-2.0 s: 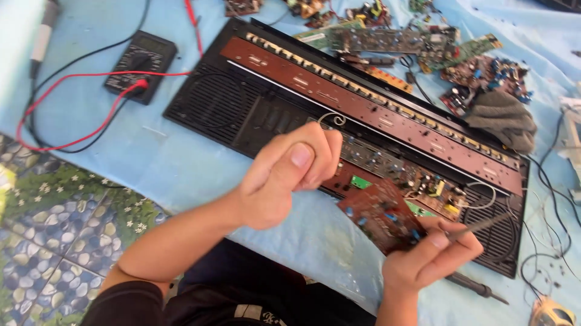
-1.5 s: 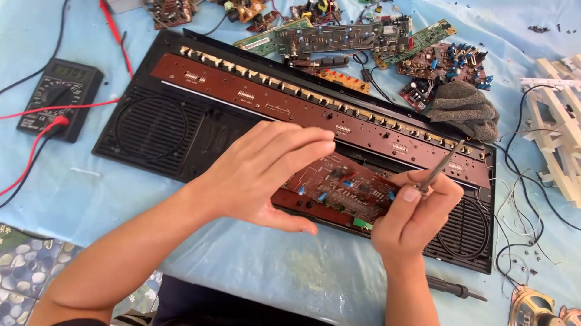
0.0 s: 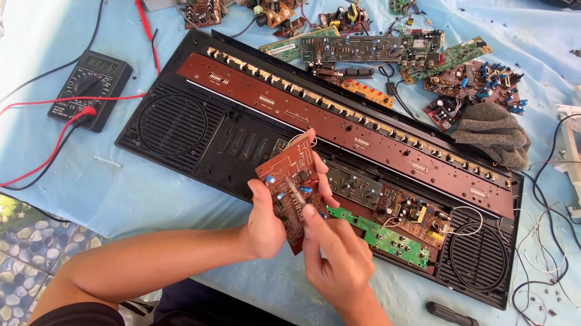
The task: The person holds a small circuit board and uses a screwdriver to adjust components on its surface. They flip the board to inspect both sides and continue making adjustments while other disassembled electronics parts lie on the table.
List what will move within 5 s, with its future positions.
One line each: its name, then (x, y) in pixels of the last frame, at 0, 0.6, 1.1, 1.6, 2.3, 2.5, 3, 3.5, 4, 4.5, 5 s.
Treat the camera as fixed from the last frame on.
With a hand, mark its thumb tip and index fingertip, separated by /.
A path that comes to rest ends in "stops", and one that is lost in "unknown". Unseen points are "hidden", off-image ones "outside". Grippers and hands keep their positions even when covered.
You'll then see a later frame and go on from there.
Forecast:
small brown circuit board with green underside: (292, 195) (295, 193) (331, 207) (336, 223) (341, 244) (341, 250) (342, 252) (342, 256) (341, 252) (341, 246) (336, 247)
clear-handled tester screwdriver: (310, 217) (346, 231) (360, 227) (371, 249) (383, 240) (387, 238) (398, 234) (399, 240) (376, 234) (369, 252) (360, 262)
left hand: (254, 186)/(313, 135) (258, 193)/(319, 140) (321, 205)/(365, 176) (316, 252)/(360, 178) (353, 297)/(362, 210) (353, 299)/(364, 218) (351, 302)/(367, 219) (349, 308)/(368, 221) (347, 307)/(366, 217) (337, 305)/(363, 205) (329, 303)/(356, 206)
right hand: (316, 223)/(311, 209) (337, 234)/(351, 209) (341, 219)/(346, 206) (352, 230)/(349, 230) (365, 288)/(372, 284) (366, 283)/(374, 274) (357, 218)/(361, 211) (358, 210)/(362, 197) (350, 279)/(353, 227) (347, 258)/(349, 240) (342, 243)/(342, 254)

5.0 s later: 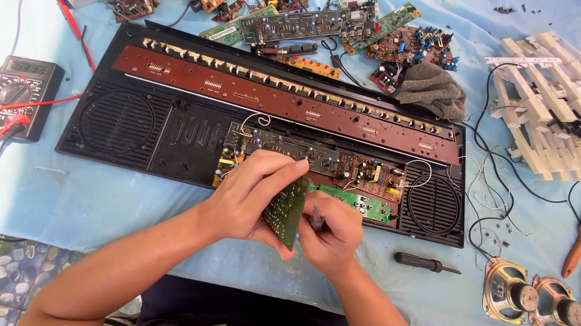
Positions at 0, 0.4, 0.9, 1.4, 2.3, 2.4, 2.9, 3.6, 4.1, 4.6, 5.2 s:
small brown circuit board with green underside: (286, 206) (293, 211) (298, 204) (307, 199) (302, 200) (302, 204) (296, 211) (289, 217) (289, 222) (288, 223) (291, 227)
clear-handled tester screwdriver: (317, 220) (327, 218) (329, 207) (340, 177) (334, 196) (331, 200) (325, 208) (324, 219) (319, 231) (314, 240) (319, 241)
left hand: (287, 258)/(299, 165) (299, 259)/(309, 170) (305, 255)/(315, 166) (312, 243)/(325, 162) (305, 250)/(323, 164) (305, 252)/(322, 166) (287, 256)/(319, 172) (279, 264)/(308, 178) (280, 268)/(309, 184) (279, 267)/(309, 182) (280, 270)/(315, 185)
right hand: (299, 206)/(299, 216) (306, 213)/(309, 211) (302, 222)/(311, 212) (308, 233)/(306, 190) (310, 204)/(307, 190) (304, 210)/(304, 202) (298, 213)/(306, 218) (298, 218)/(303, 223) (297, 223)/(310, 234) (288, 231)/(302, 236) (293, 231)/(309, 238)

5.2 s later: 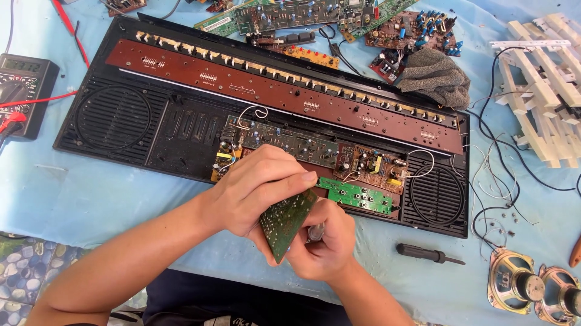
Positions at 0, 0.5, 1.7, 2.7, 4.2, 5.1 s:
small brown circuit board with green underside: (284, 219) (287, 214) (293, 221) (292, 222) (254, 179) (238, 162)
clear-handled tester screwdriver: (315, 233) (318, 222) (343, 191) (339, 196) (353, 178) (281, 195)
left hand: (273, 262)/(308, 176) (282, 262)/(309, 174) (295, 265)/(315, 183) (290, 266)/(312, 185) (201, 213)/(277, 141) (185, 144)/(248, 110)
right hand: (289, 223)/(305, 230) (294, 217)/(309, 223) (339, 200)/(318, 180) (292, 239)/(307, 211) (331, 174)/(330, 172) (229, 230)/(269, 171)

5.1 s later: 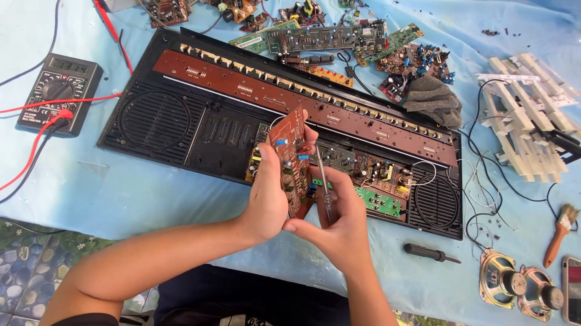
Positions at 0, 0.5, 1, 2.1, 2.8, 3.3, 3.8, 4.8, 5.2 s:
small brown circuit board with green underside: (294, 165) (321, 230) (394, 221) (389, 228) (348, 170) (273, 159) (293, 181) (302, 193) (299, 197)
clear-handled tester screwdriver: (327, 195) (342, 245) hidden (398, 258) (377, 215) (330, 188) (454, 178) (352, 216) (342, 217)
left hand: (263, 147)/(304, 122) (194, 173)/(262, 147) (248, 212)/(250, 207) (390, 171)/(401, 128) (334, 168)/(350, 130) (209, 133)/(294, 122) (259, 131)/(328, 152) (270, 158)/(334, 175) (273, 160)/(332, 169)
right hand: (285, 224)/(312, 174) (321, 277)/(321, 211) (386, 269)/(376, 238) (381, 266)/(382, 233) (338, 211)/(379, 184) (318, 180)/(320, 165) (455, 180)/(443, 163) (329, 197)/(315, 208) (315, 197)/(305, 203)

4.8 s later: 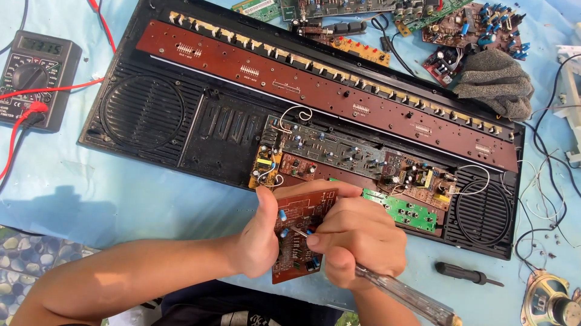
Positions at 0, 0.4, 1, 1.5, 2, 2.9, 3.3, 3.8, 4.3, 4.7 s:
small brown circuit board with green underside: (301, 233) (299, 234) (297, 234) (296, 236) (298, 229) (290, 214) (290, 215) (298, 227) (306, 219) (301, 219)
clear-handled tester screwdriver: (368, 274) (354, 274) (354, 272) (357, 275) (361, 266) (379, 226) (351, 217) (353, 229) (357, 225) (359, 223)
left hand: (257, 190)/(348, 202) (264, 189)/(347, 190) (266, 187)/(348, 190) (267, 192)/(347, 194) (262, 213)/(349, 193) (238, 190)/(324, 171) (241, 169)/(329, 168) (242, 156)/(322, 159) (221, 129)/(267, 133) (227, 140)/(273, 146)
right hand: (337, 252)/(320, 246) (317, 249)/(308, 239) (322, 251)/(306, 239) (325, 257)/(310, 243) (330, 243)/(307, 243) (420, 227)/(338, 219) (333, 226)/(330, 208) (340, 224)/(323, 218) (377, 225)/(325, 218) (351, 211)/(323, 218)

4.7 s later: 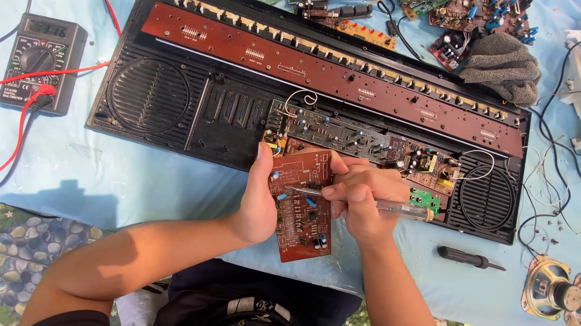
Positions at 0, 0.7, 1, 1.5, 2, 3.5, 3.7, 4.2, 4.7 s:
small brown circuit board with green underside: (302, 206) (303, 207) (304, 209) (306, 202) (306, 203) (288, 212) (283, 203) (261, 161) (298, 150)
clear-handled tester screwdriver: (359, 201) (358, 204) (359, 212) (357, 221) (356, 215) (348, 220) (381, 202) (320, 164) (331, 160)
left hand: (228, 126)/(274, 133) (229, 132)/(276, 141) (223, 130)/(271, 139) (177, 78)/(243, 86) (159, 85)/(230, 95) (234, 160)/(338, 176) (218, 159)/(324, 159) (189, 117)/(275, 92) (162, 102)/(265, 69)
right hand: (351, 188)/(323, 198) (355, 184)/(324, 200) (350, 192)/(319, 204) (352, 196)/(321, 211) (351, 194)/(323, 210) (349, 209)/(321, 208) (402, 232)/(355, 198) (262, 204)/(295, 154) (311, 214)/(319, 161)

